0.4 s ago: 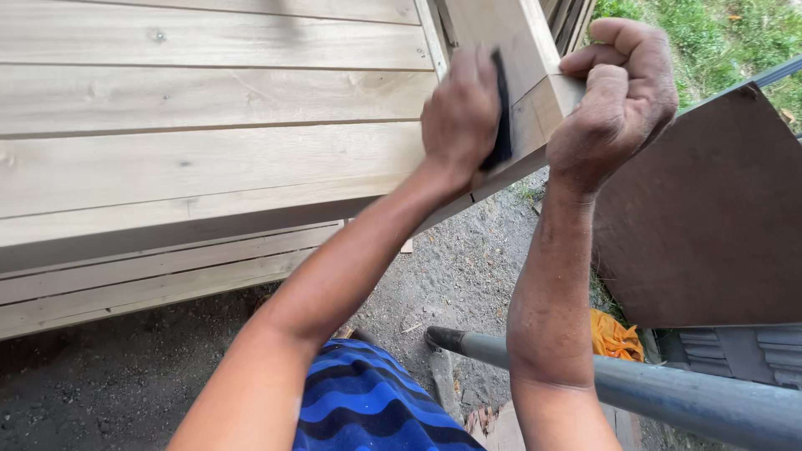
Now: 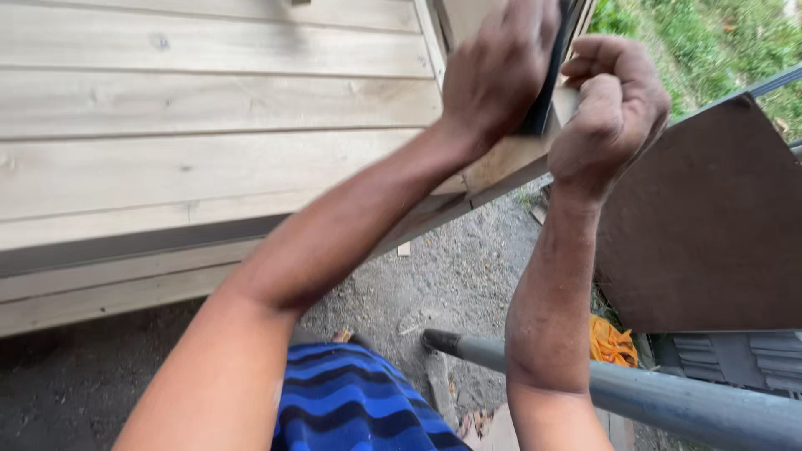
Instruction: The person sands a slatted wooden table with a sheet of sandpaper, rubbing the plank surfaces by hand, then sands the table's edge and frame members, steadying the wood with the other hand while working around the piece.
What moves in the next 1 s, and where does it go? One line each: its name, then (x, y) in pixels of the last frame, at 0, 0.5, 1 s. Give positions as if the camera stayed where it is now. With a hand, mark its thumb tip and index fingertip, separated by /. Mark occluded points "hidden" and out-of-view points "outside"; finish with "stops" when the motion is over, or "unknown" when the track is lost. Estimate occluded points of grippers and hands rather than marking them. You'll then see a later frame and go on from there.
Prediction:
black sandpaper sheet: (549, 75) (505, 118) (498, 115)
left hand: (540, 30)/(528, 36) (495, 58)/(491, 67) (504, 35)/(497, 40)

